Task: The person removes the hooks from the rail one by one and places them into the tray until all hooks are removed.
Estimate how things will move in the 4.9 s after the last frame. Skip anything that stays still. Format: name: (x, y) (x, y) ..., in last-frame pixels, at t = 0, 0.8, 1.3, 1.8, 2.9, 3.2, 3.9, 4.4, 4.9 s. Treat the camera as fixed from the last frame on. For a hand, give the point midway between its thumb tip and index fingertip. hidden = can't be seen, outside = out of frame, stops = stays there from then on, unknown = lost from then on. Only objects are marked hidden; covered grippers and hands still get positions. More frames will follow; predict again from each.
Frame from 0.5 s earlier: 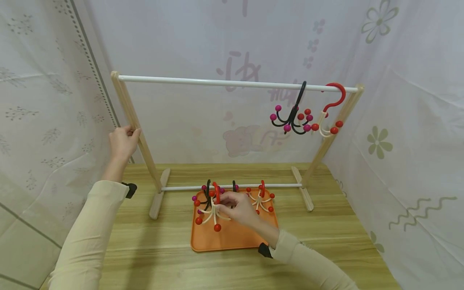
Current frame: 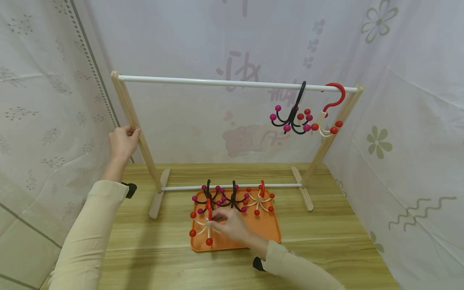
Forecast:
black multi-prong hook with magenta balls: (292, 116) (292, 116) (292, 116) (292, 116) (292, 116) (292, 116) (291, 118) (288, 111) (275, 135)
right hand: (203, 224) (200, 230) (199, 228) (214, 199) (294, 105) (295, 97) (292, 95) (292, 93) (277, 121)

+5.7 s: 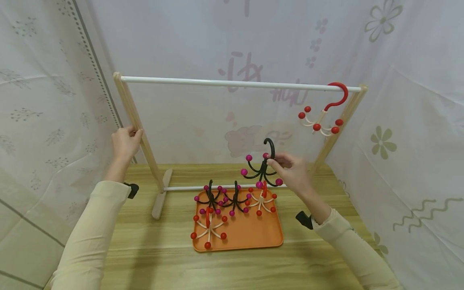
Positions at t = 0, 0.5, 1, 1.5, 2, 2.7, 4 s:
black multi-prong hook with magenta balls: (262, 168) (250, 197) (244, 215) (240, 222) (237, 224) stops
right hand: (263, 162) (249, 192) (241, 212) (235, 220) (232, 225) (243, 207) (336, 103)

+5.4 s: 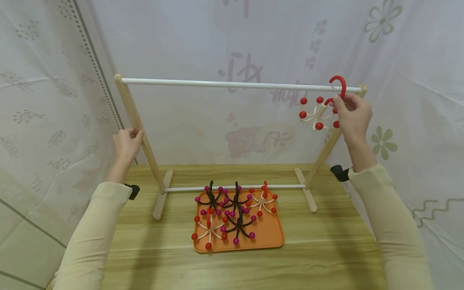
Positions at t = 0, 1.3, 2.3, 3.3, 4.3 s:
cream multi-prong hook with red handle and balls: (322, 110) (288, 169) (271, 201) (266, 220) (265, 222)
right hand: (331, 95) (293, 161) (275, 193) (266, 216) (263, 222)

